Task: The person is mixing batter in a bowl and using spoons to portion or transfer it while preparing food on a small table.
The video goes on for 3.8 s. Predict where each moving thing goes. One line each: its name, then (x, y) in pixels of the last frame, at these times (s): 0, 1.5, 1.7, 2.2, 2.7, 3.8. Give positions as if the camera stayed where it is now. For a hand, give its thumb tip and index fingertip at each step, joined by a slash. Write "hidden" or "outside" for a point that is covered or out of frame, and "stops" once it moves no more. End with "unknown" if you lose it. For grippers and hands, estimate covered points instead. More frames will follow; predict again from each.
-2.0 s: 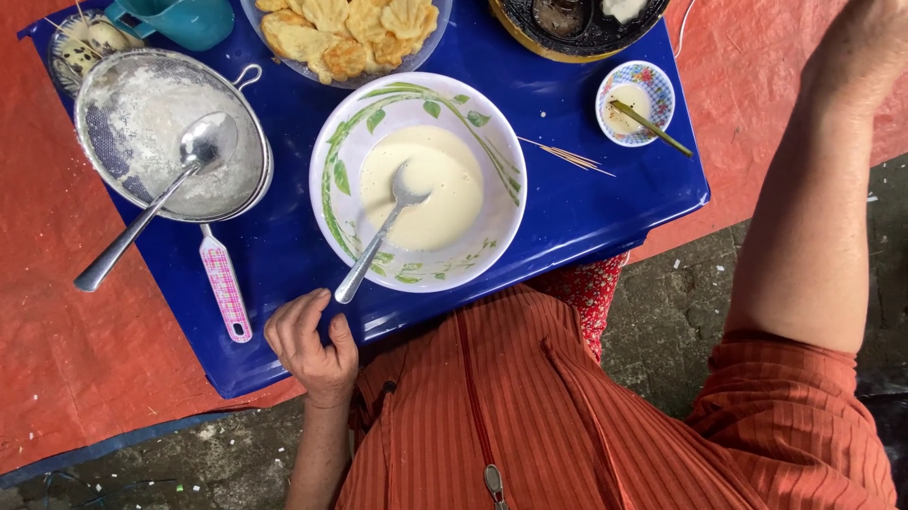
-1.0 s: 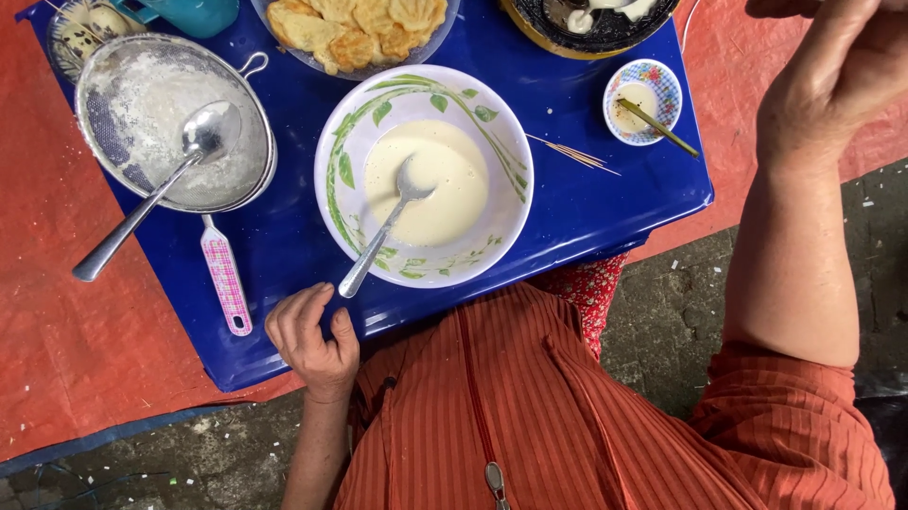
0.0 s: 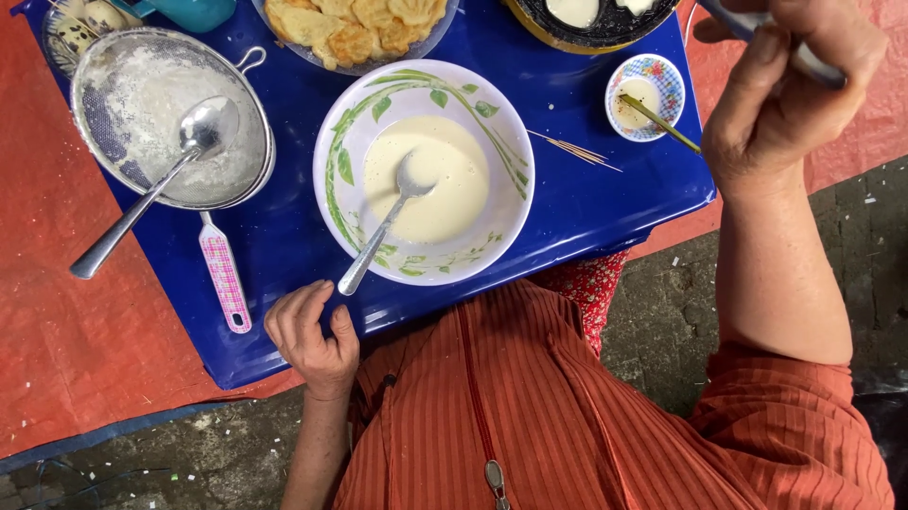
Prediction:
long-handled metal ladle: (738, 24) (482, 157) (498, 162) (549, 155) (625, 109) (655, 42)
batter-coated metal spoon: (386, 224) (386, 224) (386, 224) (386, 224) (354, 226) (372, 217)
left hand: (339, 307)/(329, 286) (340, 305)/(331, 282) (340, 305)/(332, 283) (372, 287)/(344, 255) (322, 272)/(319, 249) (345, 268)/(339, 240)
right hand: (780, 22)/(756, 12) (522, 235)/(519, 233) (548, 221)/(552, 234) (629, 123)/(634, 115) (739, 38)/(748, 16) outside

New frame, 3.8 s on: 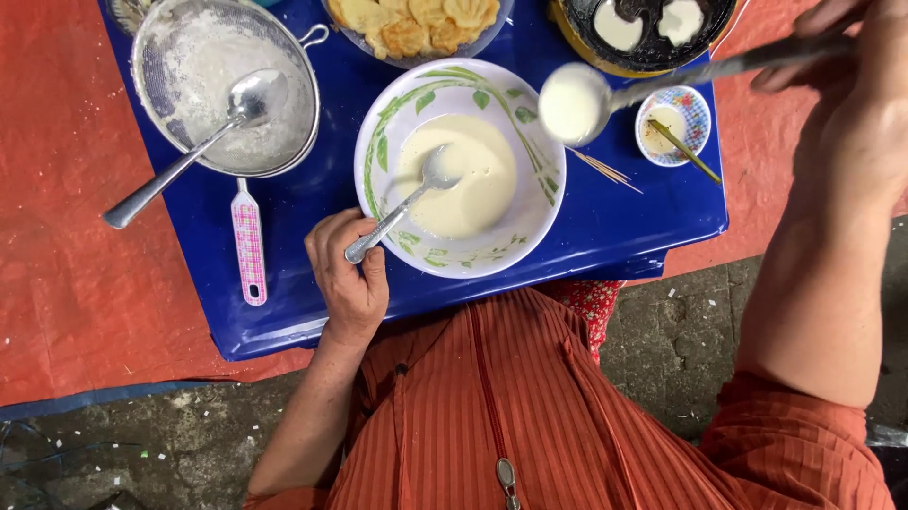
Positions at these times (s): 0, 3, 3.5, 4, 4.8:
long-handled metal ladle: (695, 75) hidden (638, 80) (547, 167) (596, 167)
batter-coated metal spoon: (404, 207) (405, 199) (388, 213) (363, 211) (384, 220)
left hand: (375, 252)/(370, 225) (375, 239)/(373, 217) (365, 256)/(367, 236) (341, 266)/(343, 245) (331, 263)/(346, 243)

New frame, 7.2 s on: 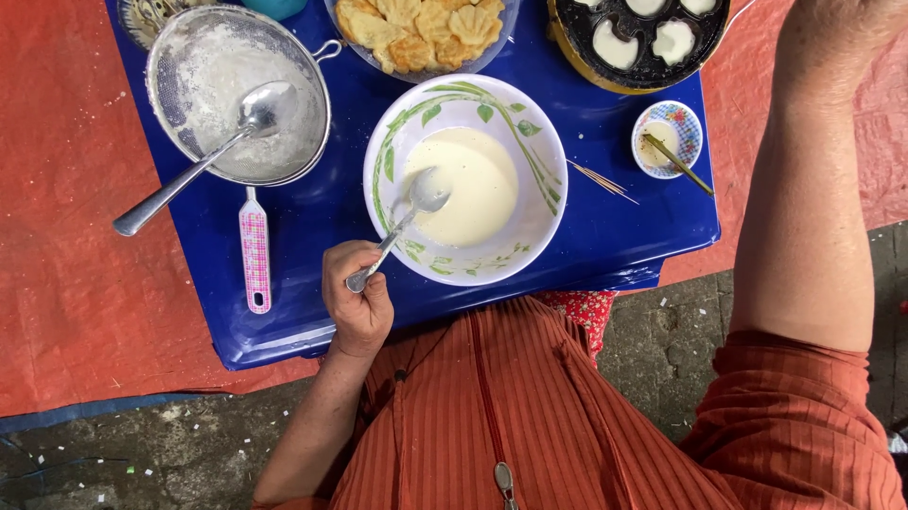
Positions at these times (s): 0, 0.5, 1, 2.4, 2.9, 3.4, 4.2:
long-handled metal ladle: hidden hidden (628, 1) (548, 237) stops
left hand: (379, 272)/(377, 256) (380, 274)/(378, 257) (379, 274)/(377, 254) (343, 317)/(310, 288) (348, 308)/(323, 281) (343, 315)/(314, 288) (341, 325)/(314, 299)

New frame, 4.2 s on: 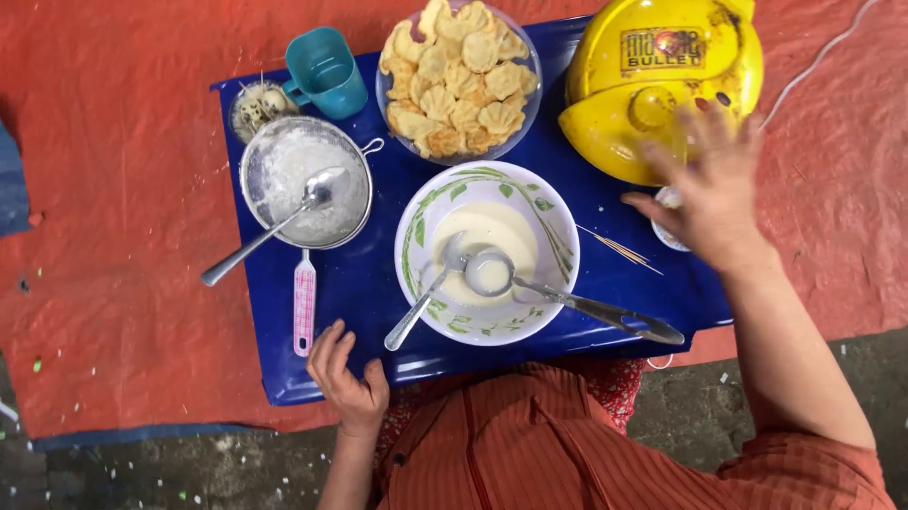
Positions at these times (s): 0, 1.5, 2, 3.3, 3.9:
left hand: (370, 361)/(350, 337) (378, 373)/(356, 345) (382, 370)/(362, 342) (381, 369)/(367, 344) (383, 358)/(362, 326)
right hand: (622, 192)/(634, 137) (767, 258)/(766, 240) (768, 249)/(769, 235) (766, 252)/(763, 238) (768, 257)/(766, 246)

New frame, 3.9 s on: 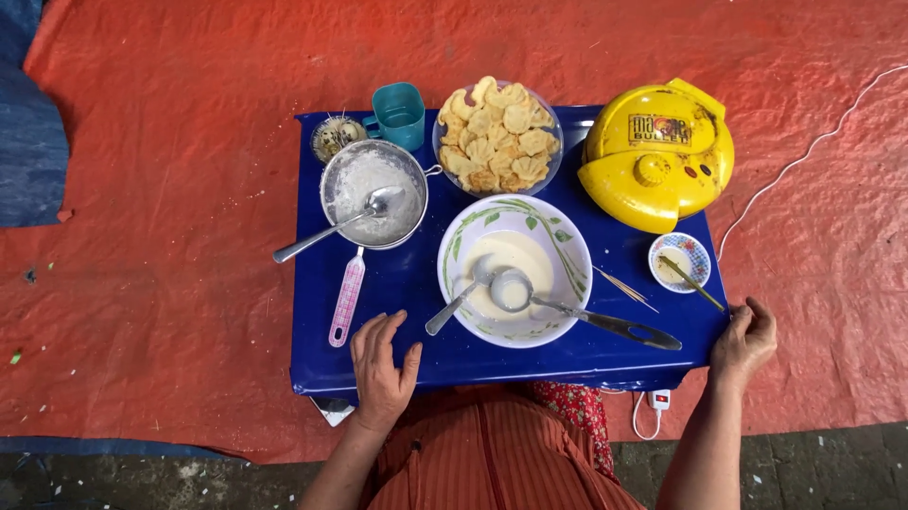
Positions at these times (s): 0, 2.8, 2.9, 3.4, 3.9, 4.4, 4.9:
long-handled metal ladle: (583, 315) (583, 315) (583, 315) (583, 315) (587, 299) (569, 260) (582, 272)
batter-coated metal spoon: (463, 296) (463, 296) (463, 296) (463, 296) (468, 281) (461, 316) (458, 304)
left hand: (418, 346)/(402, 315) (309, 348)/(252, 256) (340, 359)/(291, 280) (439, 361)/(407, 314) (449, 301)/(452, 282) (455, 332)/(451, 321) (450, 313)/(447, 307)
right hand: (751, 309)/(749, 300) (751, 304)/(752, 296) (764, 305)/(768, 299) (692, 335)/(687, 300) (643, 312)/(644, 280) (595, 307)/(585, 294) (597, 318)/(583, 301)

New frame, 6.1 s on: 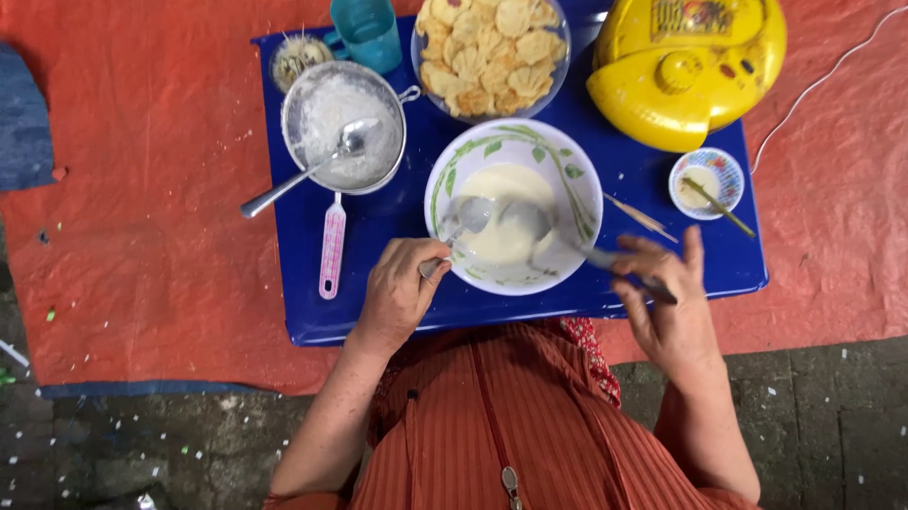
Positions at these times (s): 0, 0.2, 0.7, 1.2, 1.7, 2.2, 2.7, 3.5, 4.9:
long-handled metal ladle: (587, 254) (571, 203) (527, 204) (563, 243) (547, 202) (605, 243) (515, 237) (498, 230) (554, 228)
batter-coated metal spoon: (451, 238) (444, 252) (431, 236) (431, 215) (411, 259) (466, 241) (390, 241) (410, 277) (439, 243)
left hand: (450, 261)/(450, 248) (439, 280)/(437, 272) (428, 265)/(427, 258) (439, 247)/(435, 237) (412, 282)/(412, 275) (470, 265)/(467, 255) (409, 262)/(411, 258) (437, 298)/(436, 292) (458, 268)/(456, 261)
right hand: (611, 281)/(615, 271) (581, 246)/(587, 236) (554, 245)/(550, 241) (614, 272)/(619, 258) (613, 215)/(622, 205) (672, 333)/(674, 329) (574, 265)/(580, 258) (560, 256)/(564, 254) (651, 304)/(653, 307)

